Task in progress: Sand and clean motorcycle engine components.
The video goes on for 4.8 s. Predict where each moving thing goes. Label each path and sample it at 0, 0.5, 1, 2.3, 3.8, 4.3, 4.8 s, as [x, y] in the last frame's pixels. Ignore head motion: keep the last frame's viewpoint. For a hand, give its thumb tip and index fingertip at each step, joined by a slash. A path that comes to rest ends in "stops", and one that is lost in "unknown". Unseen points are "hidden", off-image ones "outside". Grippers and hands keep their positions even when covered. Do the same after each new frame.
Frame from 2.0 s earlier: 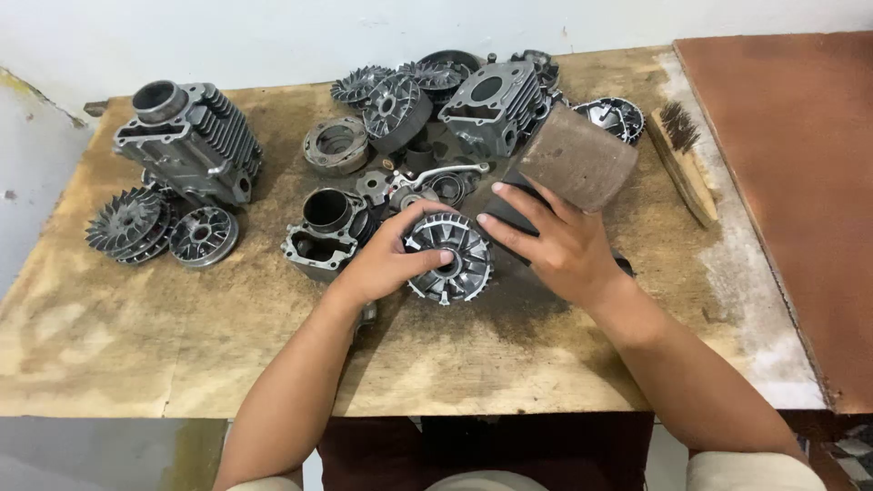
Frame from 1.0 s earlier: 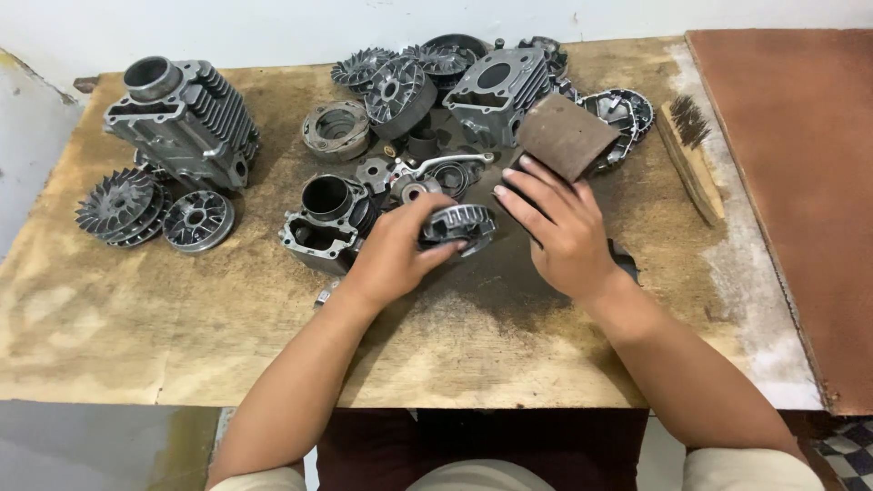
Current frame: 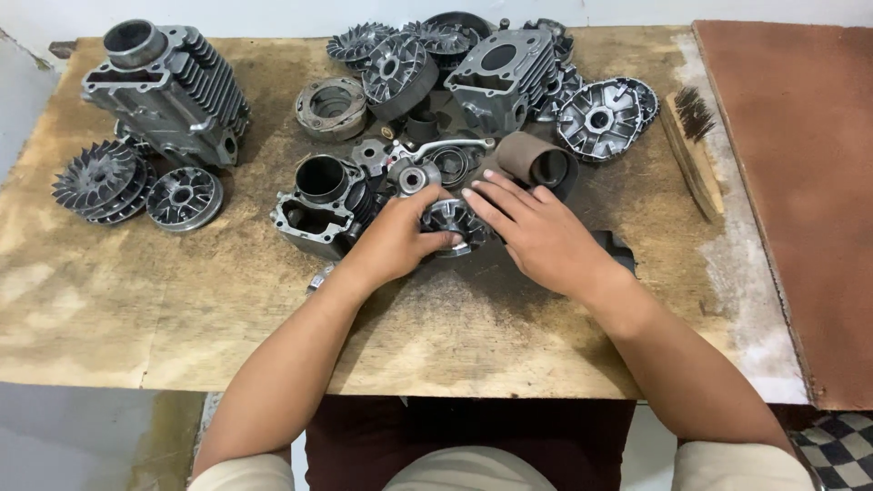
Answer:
finned metal variator pulley: [452, 226] [448, 263] [451, 274] [453, 266] [454, 263] [450, 265] [446, 283]
roll of brown sandpaper: [532, 162] [622, 155] [603, 190] [603, 202] [614, 205] [628, 209] [621, 216]
left hand: [457, 245]/[455, 208] [456, 277]/[463, 234] [457, 285]/[470, 244] [462, 284]/[473, 241] [462, 283]/[475, 236] [459, 283]/[473, 239] [452, 300]/[475, 256]
right hand: [509, 236]/[463, 189] [525, 217]/[482, 202] [533, 243]/[480, 242] [544, 267]/[488, 250] [504, 270]/[494, 254] [508, 266]/[499, 259] [513, 284]/[501, 279]

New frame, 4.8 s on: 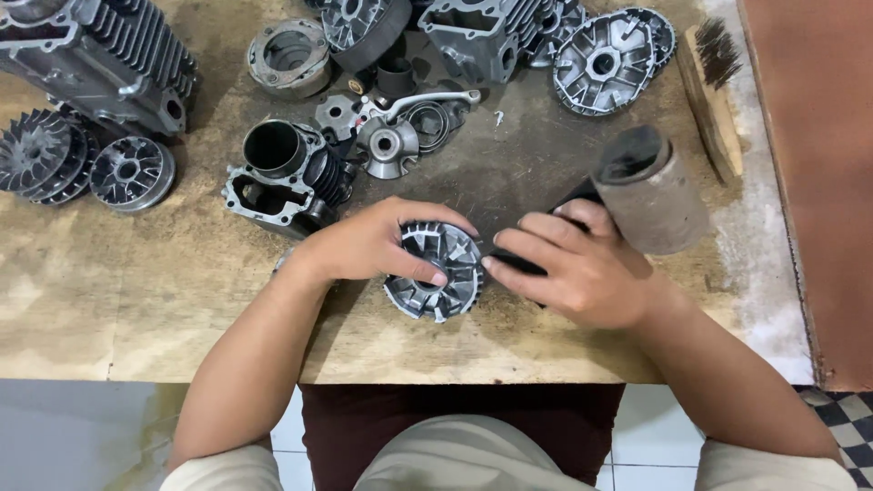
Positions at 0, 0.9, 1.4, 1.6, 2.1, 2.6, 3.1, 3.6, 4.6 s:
finned metal variator pulley: [434, 270] [427, 288] [426, 284] [427, 286] [431, 279] [433, 273] [445, 270] [449, 269] [427, 288]
roll of brown sandpaper: [644, 194] [620, 202] [618, 207] [619, 205] [630, 203] [633, 210] [639, 213] [641, 206] [620, 204]
left hand: [441, 291]/[467, 238] [433, 304]/[465, 258] [435, 306]/[458, 266] [437, 310]/[459, 269] [437, 306]/[456, 265] [441, 299]/[457, 256] [452, 295]/[462, 254] [452, 294]/[472, 253] [434, 302]/[456, 263]
right hand: [510, 275]/[496, 266] [502, 296]/[488, 283] [498, 294]/[488, 280] [492, 288]/[488, 276] [496, 278]/[490, 271] [498, 284]/[492, 269] [497, 270]/[487, 257] [510, 273]/[498, 258] [504, 286]/[484, 277]

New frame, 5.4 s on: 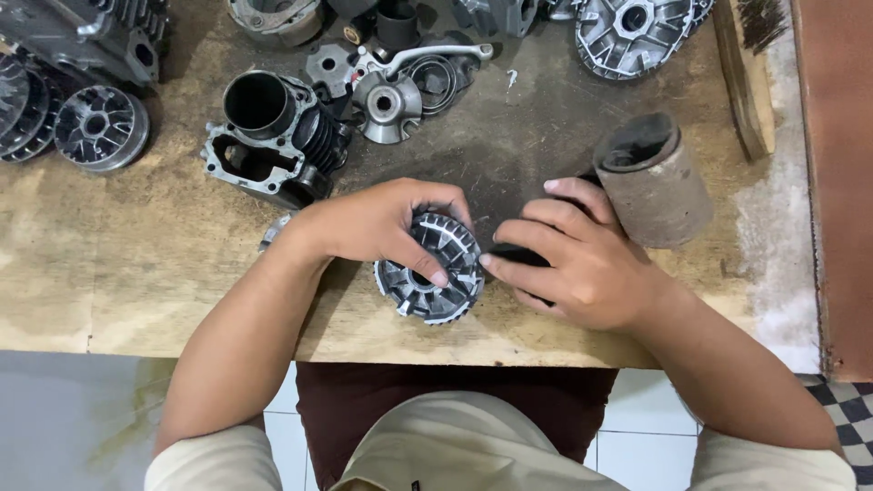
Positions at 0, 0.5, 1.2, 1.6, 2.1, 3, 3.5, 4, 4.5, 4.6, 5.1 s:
finned metal variator pulley: [430, 267] [432, 271] [432, 266] [435, 269] [442, 259] [479, 211] [489, 211] [485, 199] [494, 202] stops
roll of brown sandpaper: [649, 184] [649, 185] [649, 192] [661, 191] [681, 191] [678, 172] [687, 156] [694, 194] [699, 220] [701, 221] [701, 233]
left hand: [434, 285]/[460, 240] [436, 289]/[460, 245] [434, 284]/[462, 243] [439, 286]/[464, 245] [442, 280]/[461, 242] [466, 234]/[475, 192] [475, 238]/[489, 185] [474, 226]/[474, 187] [486, 228]/[482, 193] stops
right hand: [511, 274]/[492, 259] [510, 268]/[490, 253] [511, 272]/[488, 258] [513, 269]/[493, 254] [518, 253]/[501, 238] [535, 221]/[512, 194] [543, 197]/[522, 183] [527, 216]/[512, 197] [515, 225]/[514, 205] [519, 221]/[516, 206] [525, 215]/[531, 215]

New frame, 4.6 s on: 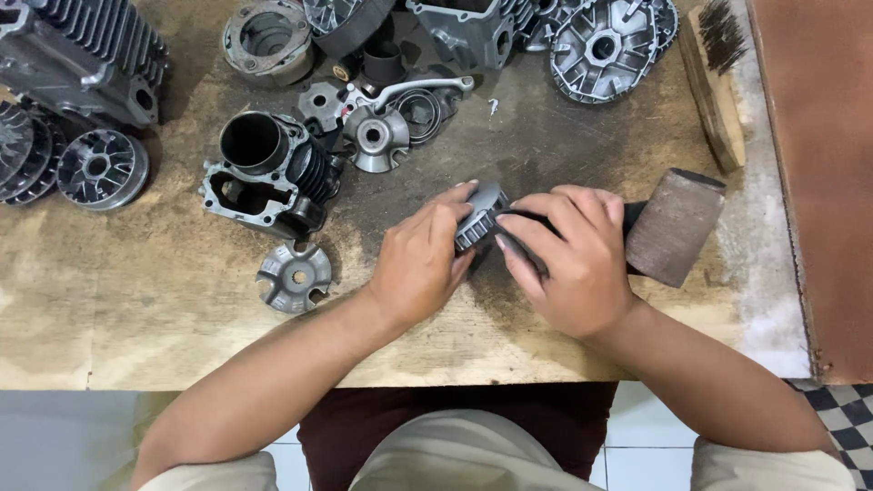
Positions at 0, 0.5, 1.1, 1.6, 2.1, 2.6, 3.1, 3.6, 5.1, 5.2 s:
roll of brown sandpaper: [671, 228] [672, 239] [650, 236] [671, 239] [654, 234] [681, 249] [680, 246] [681, 249] [677, 256] [688, 264]
left hand: [469, 245]/[464, 210] [467, 246]/[467, 213] [467, 232]/[458, 210] [456, 230]/[450, 206] [467, 239]/[471, 194] [465, 241]/[470, 198] [469, 241]/[474, 196] [460, 233]/[457, 196] [462, 245]/[472, 197] [462, 243]/[467, 194]

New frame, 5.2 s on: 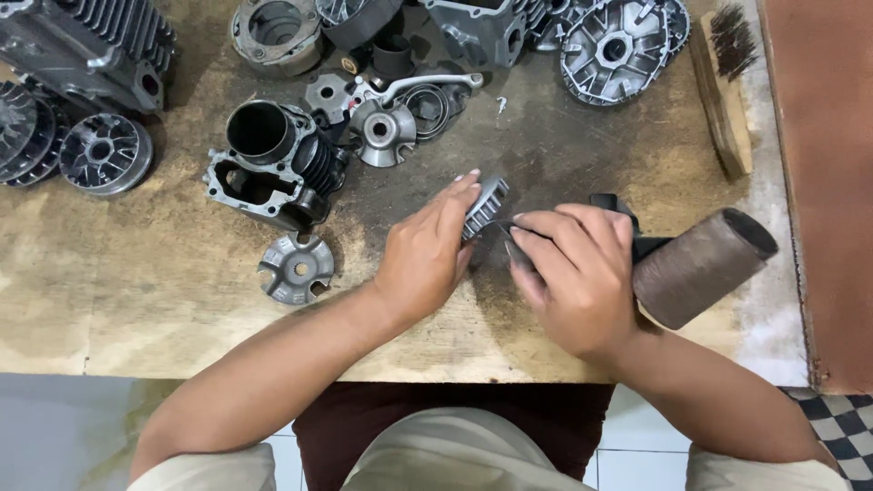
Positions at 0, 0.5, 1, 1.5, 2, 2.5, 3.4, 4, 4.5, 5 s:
finned metal variator pulley: [484, 207] [491, 210] [484, 206] [485, 209] [494, 207] [485, 202] [492, 196] [500, 199] [491, 192] [495, 201]
roll of brown sandpaper: [700, 269] [694, 266] [710, 255] [696, 267] [697, 262] [714, 255] [725, 261] [697, 263] [707, 269] [698, 261]
left hand: [468, 238]/[476, 188] [474, 231]/[482, 196] [467, 227]/[471, 191] [472, 235]/[475, 185] [472, 237]/[492, 188] [468, 232]/[476, 178] [477, 222]/[483, 170] [477, 230]/[489, 170] [473, 220]/[482, 162] [476, 232]/[490, 174]

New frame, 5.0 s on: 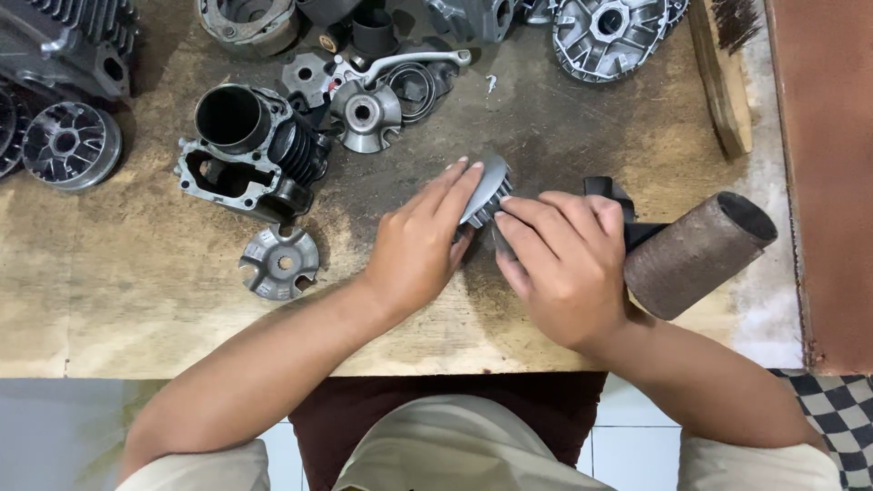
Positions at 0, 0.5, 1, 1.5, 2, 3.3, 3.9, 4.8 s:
finned metal variator pulley: [486, 192] [462, 194] [475, 200] [467, 200] [451, 195] [463, 202] [456, 204] [462, 213]
roll of brown sandpaper: [696, 255] [706, 251] [682, 260] [690, 248] [698, 239] [674, 252] [670, 238] [670, 226]
left hand: [467, 225]/[480, 164] [454, 230]/[454, 167] [454, 241]/[464, 182] [453, 238]/[455, 179] [442, 227]/[440, 172] [448, 237]/[464, 174] [451, 227]/[458, 181] [460, 233]/[471, 193]
right hand: [489, 234]/[494, 217] [492, 232]/[499, 221] [483, 233]/[485, 224] [482, 232]/[490, 223] [488, 229]/[495, 223] [492, 217]/[484, 206] [495, 223]/[481, 211] [485, 236]/[472, 236]

